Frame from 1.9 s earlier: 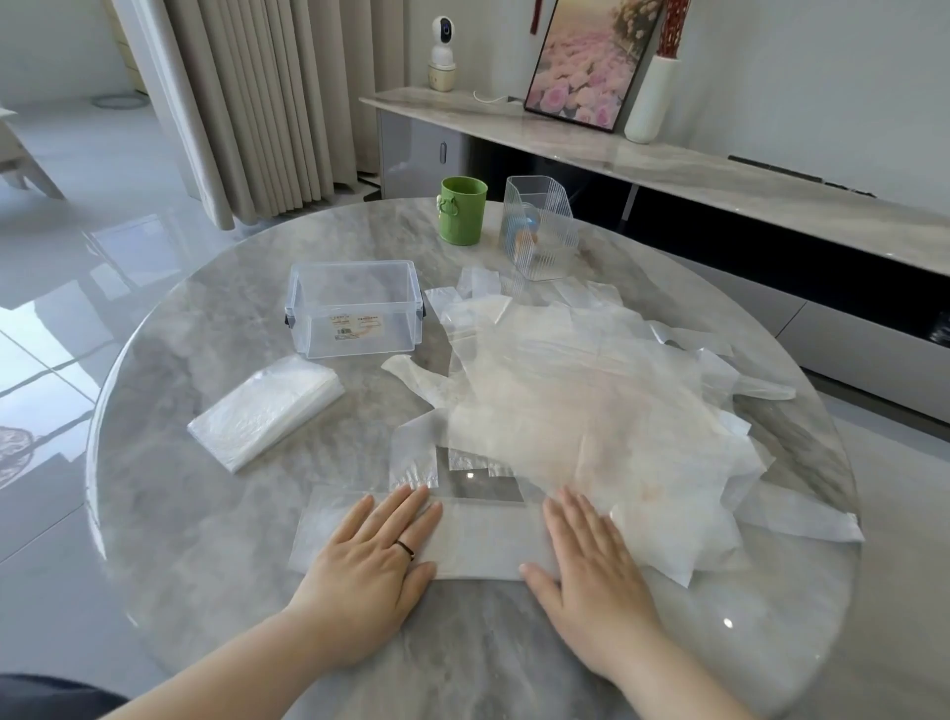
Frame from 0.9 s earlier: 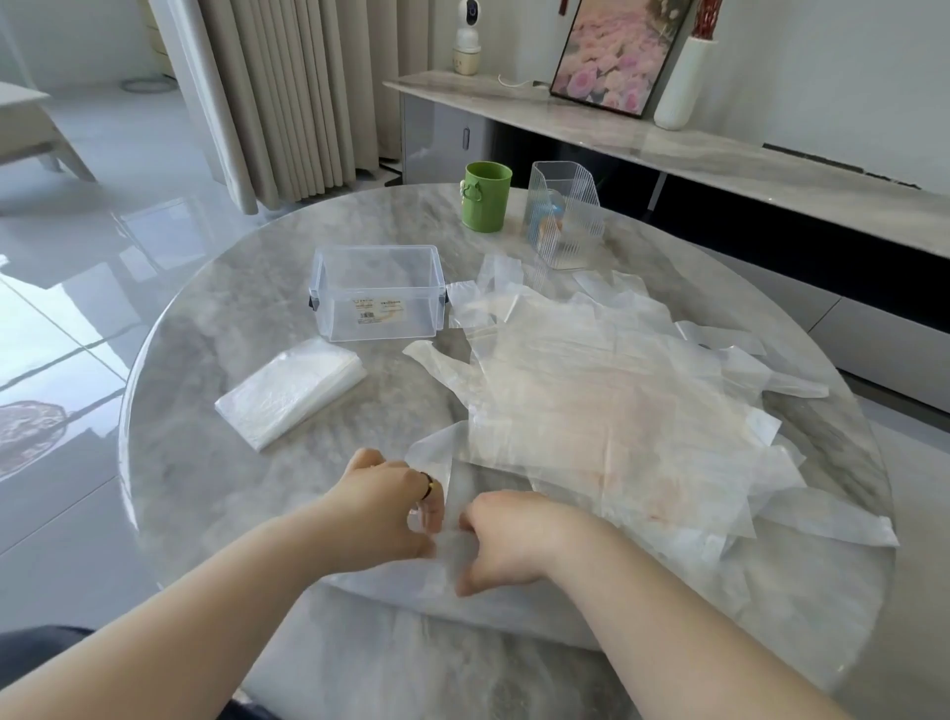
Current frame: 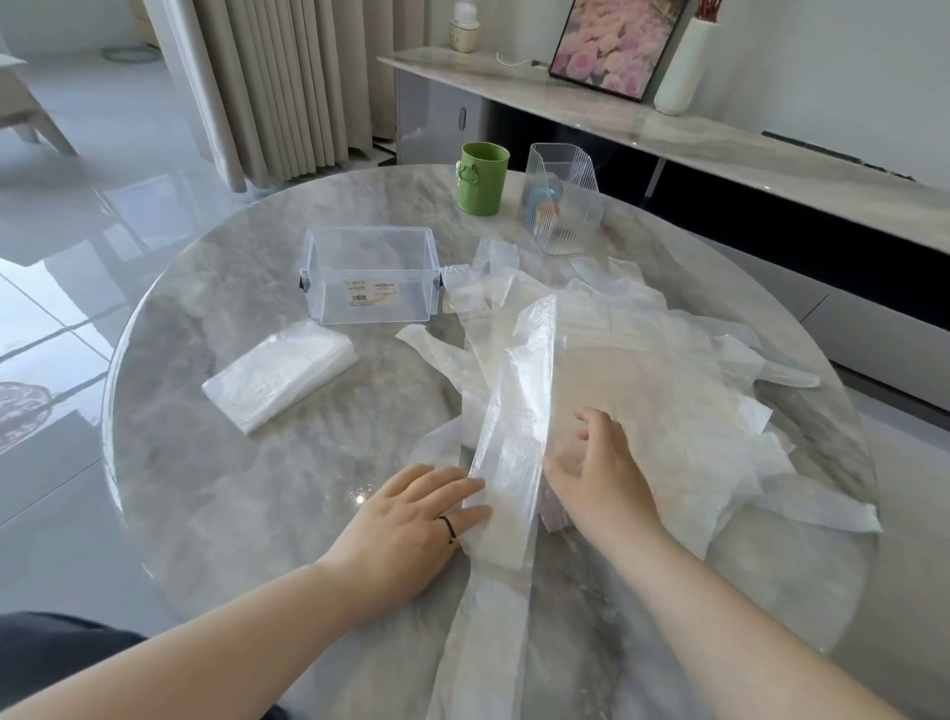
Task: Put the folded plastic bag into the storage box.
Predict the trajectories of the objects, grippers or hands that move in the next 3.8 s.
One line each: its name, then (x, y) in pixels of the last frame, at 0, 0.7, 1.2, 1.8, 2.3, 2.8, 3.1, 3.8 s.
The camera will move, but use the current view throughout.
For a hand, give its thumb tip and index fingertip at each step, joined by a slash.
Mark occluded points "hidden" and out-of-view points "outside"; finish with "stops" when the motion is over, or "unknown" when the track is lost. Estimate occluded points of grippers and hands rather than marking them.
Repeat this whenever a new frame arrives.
translucent white plastic bag: (502, 512) (437, 541) (450, 506) (460, 501) (456, 503) (449, 567) (447, 559) (463, 503)
left hand: (451, 522)/(477, 523) (405, 545)/(421, 595) (424, 571)/(420, 601) (469, 559)/(457, 550) (459, 541)/(458, 541) (419, 539)/(443, 540) (381, 663)/(426, 641) (456, 679)/(461, 593)
right hand: (544, 449)/(565, 406) (495, 551)/(465, 509) (453, 463)/(466, 441) (416, 436)/(412, 388) (464, 412)/(453, 372) outside/(442, 676) outside/(440, 677) (462, 566)/(502, 616)

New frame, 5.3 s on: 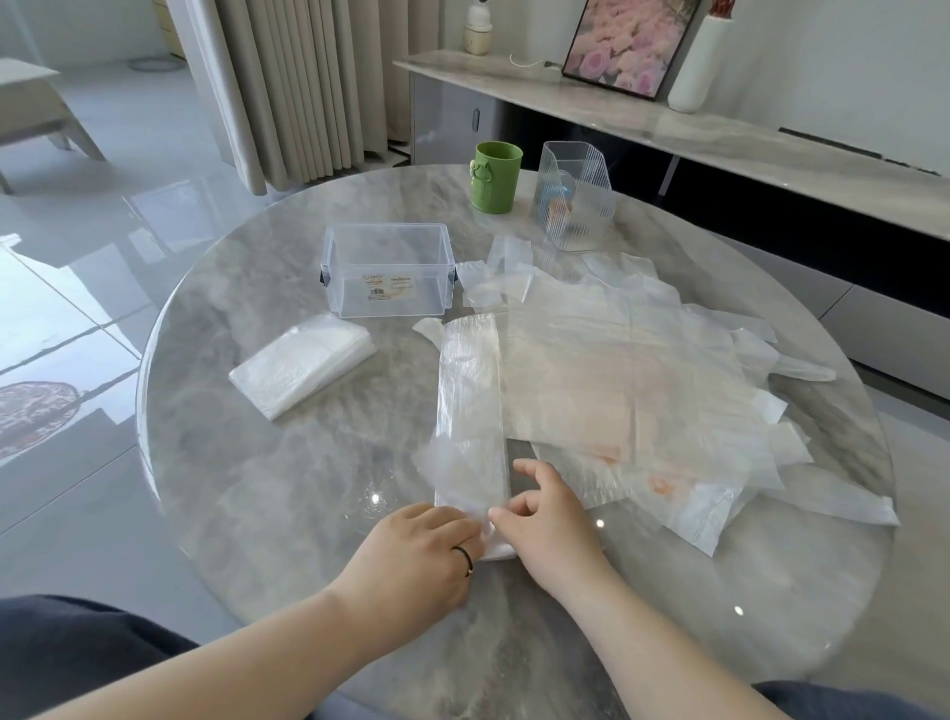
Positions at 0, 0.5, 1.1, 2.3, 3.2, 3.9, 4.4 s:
translucent white plastic bag: (472, 438) (474, 436) (453, 433) (445, 441) (448, 438) (361, 367) (345, 359)
translucent white plastic bag: (638, 386) (638, 386) (638, 386) (638, 386) (638, 386) (586, 397) (609, 408)
left hand: (460, 561)/(474, 576) (449, 540)/(443, 569) (462, 496)/(472, 500) (426, 458)/(402, 414) (420, 482)/(431, 480) (346, 402)/(351, 364) (400, 396)/(391, 339)
right hand: (489, 499)/(503, 449) (542, 513)/(481, 450) (477, 490)/(460, 509) (482, 436)/(475, 448) (467, 447)/(472, 461) (466, 497)/(488, 453) (570, 467)/(581, 465)

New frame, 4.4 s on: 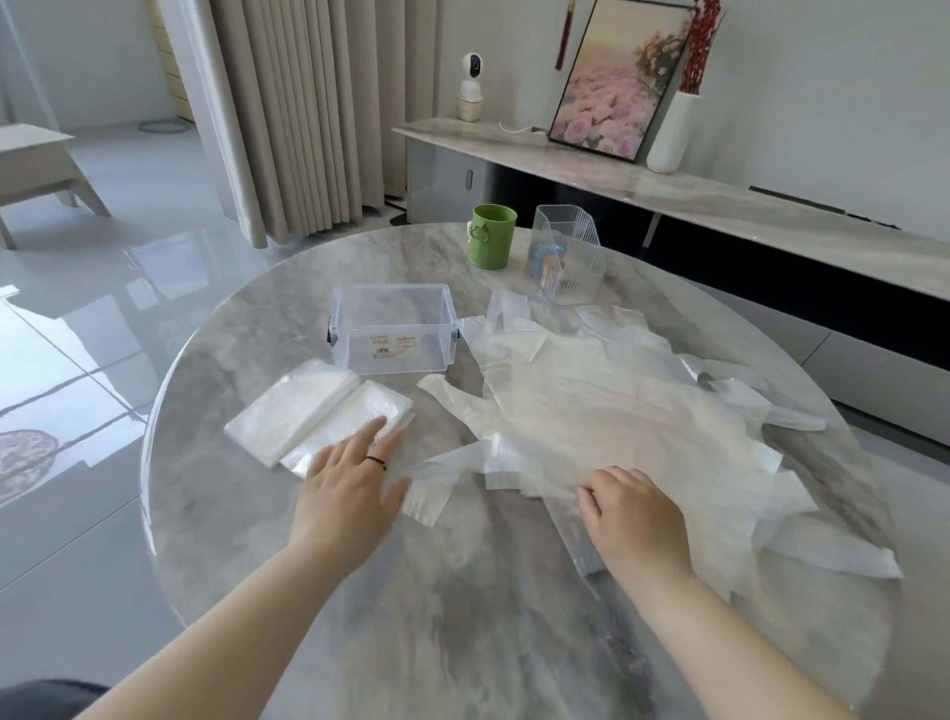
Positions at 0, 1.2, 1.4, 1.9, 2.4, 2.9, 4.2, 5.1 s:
translucent white plastic bag: (609, 460) (579, 466) (567, 470) (539, 521) (507, 627) (493, 557) (542, 567) (534, 597)
left hand: (406, 458)/(397, 400) (533, 631)/(531, 612) (518, 589)/(517, 586) (542, 581)/(510, 593) (421, 632)/(423, 630) (442, 482)/(448, 474) (557, 533)/(531, 534) (464, 555)/(434, 528)
right hand: (575, 524)/(587, 523) (548, 607)/(552, 620) (553, 627)/(544, 639) (570, 639)/(590, 640) (674, 666)/(684, 702) (625, 540)/(628, 556) (693, 573)/(689, 570) (712, 576)/(735, 606)

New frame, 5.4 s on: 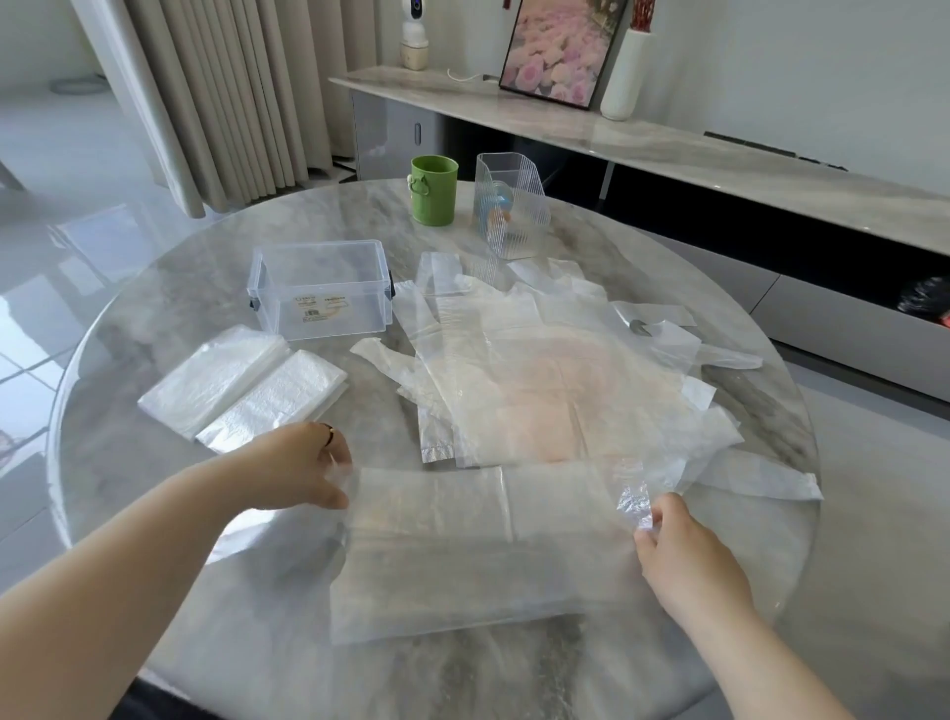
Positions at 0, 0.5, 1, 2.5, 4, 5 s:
translucent white plastic bag: (475, 546) (488, 552) (474, 541) (465, 543) (476, 537) (454, 565)
left hand: (353, 492)/(346, 464) (499, 567)/(461, 541) (475, 582)/(449, 576) (405, 629)/(406, 634) (471, 527)/(451, 549) (452, 559)/(436, 519)
right hand: (647, 515)/(652, 521) (644, 530)/(646, 485) (482, 580)/(490, 567) (514, 695)/(520, 633) (576, 563)/(600, 485) (600, 552)/(625, 552)

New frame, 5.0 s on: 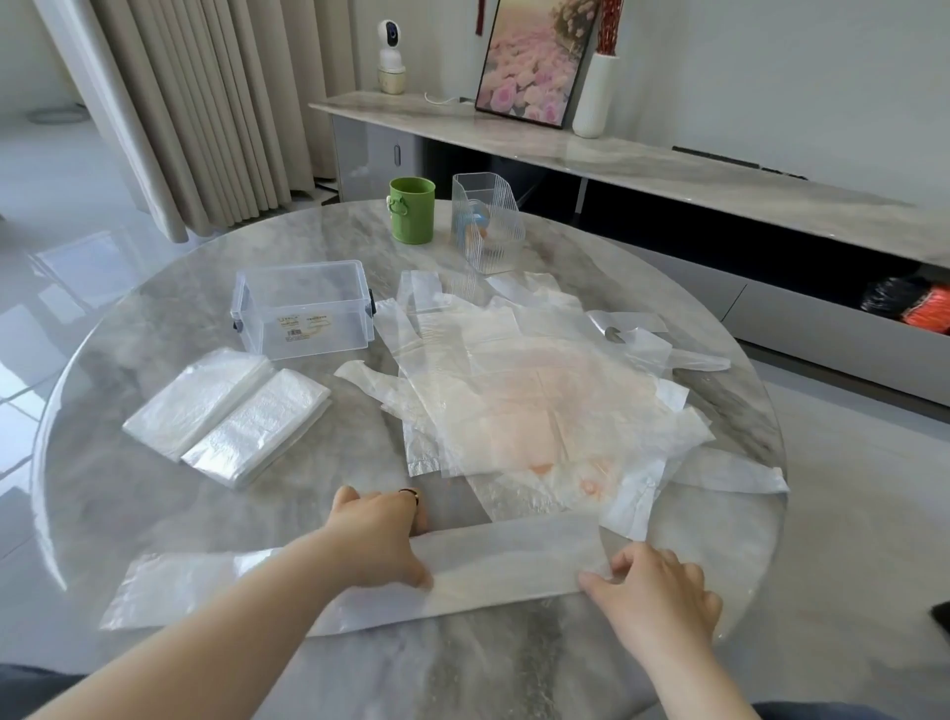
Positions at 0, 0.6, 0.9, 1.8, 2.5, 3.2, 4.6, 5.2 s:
translucent white plastic bag: (438, 572) (400, 533) (384, 524) (367, 531) (361, 531) (360, 547) (347, 499) (356, 472)
left hand: (436, 566)/(419, 528) (431, 512)/(418, 511) (393, 474)/(389, 481) (377, 461)/(359, 431) (293, 624)/(364, 568) (306, 589)/(356, 590) (337, 671)/(370, 567) (354, 548)/(327, 532)
right hand: (577, 552)/(602, 551) (590, 507)/(621, 470) (424, 581)/(407, 553) (365, 619)/(359, 595) (357, 607)/(367, 617) (373, 590)/(370, 589) (363, 573)/(351, 577) (363, 488)/(382, 503)

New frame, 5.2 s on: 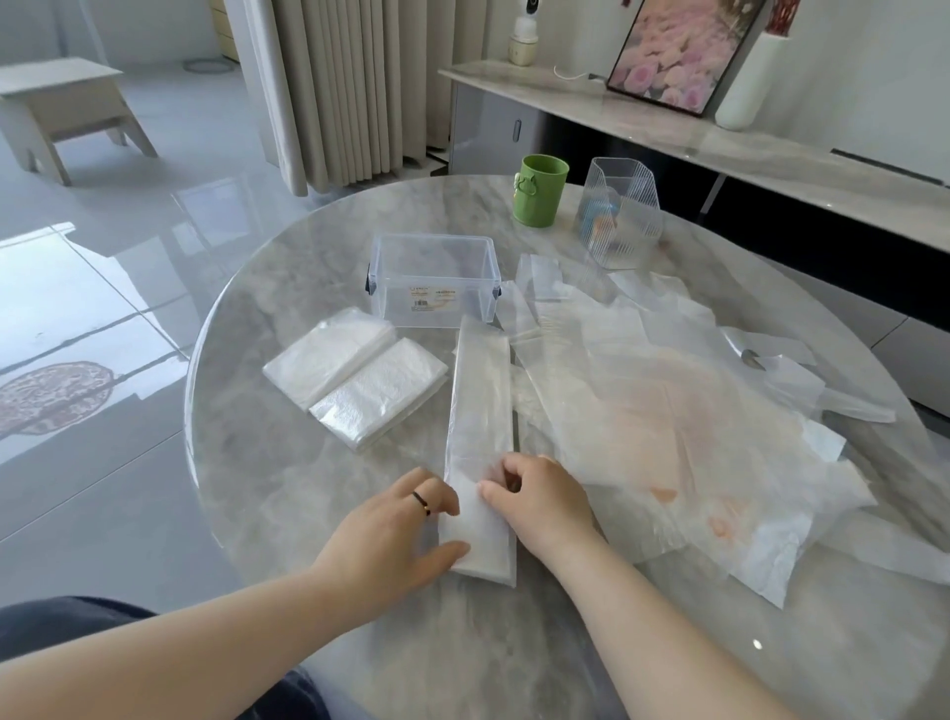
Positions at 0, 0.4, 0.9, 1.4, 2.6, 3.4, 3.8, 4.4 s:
translucent white plastic bag: (481, 460) (484, 459) (485, 456) (480, 479) (479, 500) (483, 505) (484, 494) (379, 426)
left hand: (478, 540)/(452, 517) (456, 559)/(472, 563) (474, 529)/(482, 517) (464, 467)/(452, 488) (494, 571)/(491, 454) (503, 482)/(458, 384) (462, 442)/(470, 412) (321, 423)/(323, 396)
right hand: (479, 476)/(501, 497) (478, 465)/(497, 423) (526, 539)/(490, 483) (506, 504)/(495, 505) (499, 461)/(515, 458) (499, 502)/(503, 504) (506, 496)/(516, 474) (439, 375)/(434, 355)

